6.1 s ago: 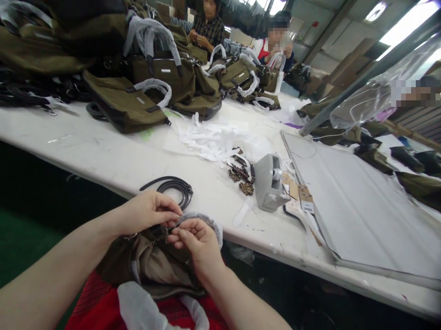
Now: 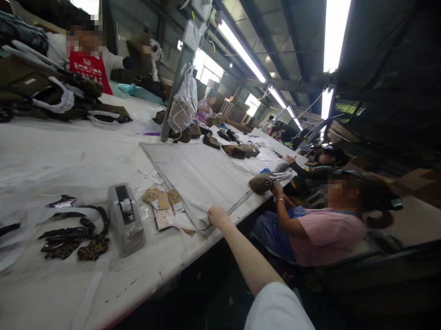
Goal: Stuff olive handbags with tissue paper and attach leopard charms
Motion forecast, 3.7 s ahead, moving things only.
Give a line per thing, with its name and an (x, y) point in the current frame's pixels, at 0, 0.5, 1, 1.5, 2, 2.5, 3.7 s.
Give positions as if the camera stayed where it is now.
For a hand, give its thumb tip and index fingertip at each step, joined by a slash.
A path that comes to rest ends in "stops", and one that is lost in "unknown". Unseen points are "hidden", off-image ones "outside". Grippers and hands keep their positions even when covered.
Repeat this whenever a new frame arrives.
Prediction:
white tissue paper sheet: (198, 179) (203, 179) (206, 179) (210, 190) (194, 212) (202, 215) (197, 213)
right hand: (206, 215)/(209, 214) (210, 205)/(213, 207) (207, 200)/(203, 203) (184, 219)/(182, 223) (231, 192)/(229, 194) (214, 202)/(223, 186) (188, 248)/(188, 240)

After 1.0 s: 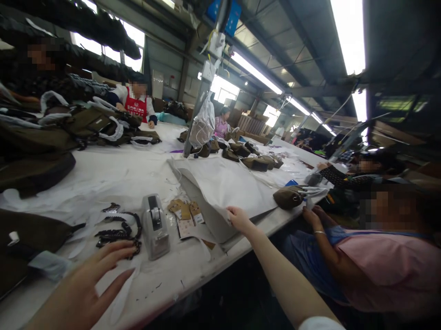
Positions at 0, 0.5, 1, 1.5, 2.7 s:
white tissue paper sheet: (224, 191) (227, 201) (213, 222) (220, 226) (215, 224)
right hand: (225, 212)/(221, 215) (204, 228)/(202, 232) (250, 204)/(248, 206) (232, 214)/(240, 197) (207, 258)/(207, 250)

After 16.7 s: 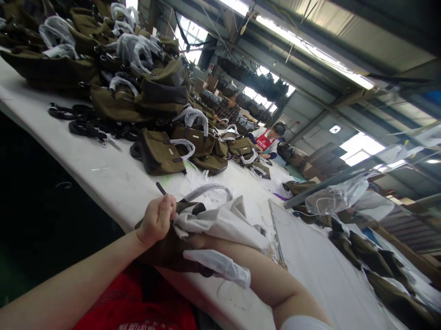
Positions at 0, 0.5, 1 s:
olive handbag with wrapped handles: (169, 249) (159, 251) (158, 240)
left hand: (169, 197)/(170, 217) (197, 210)/(188, 222) (185, 228)/(182, 222)

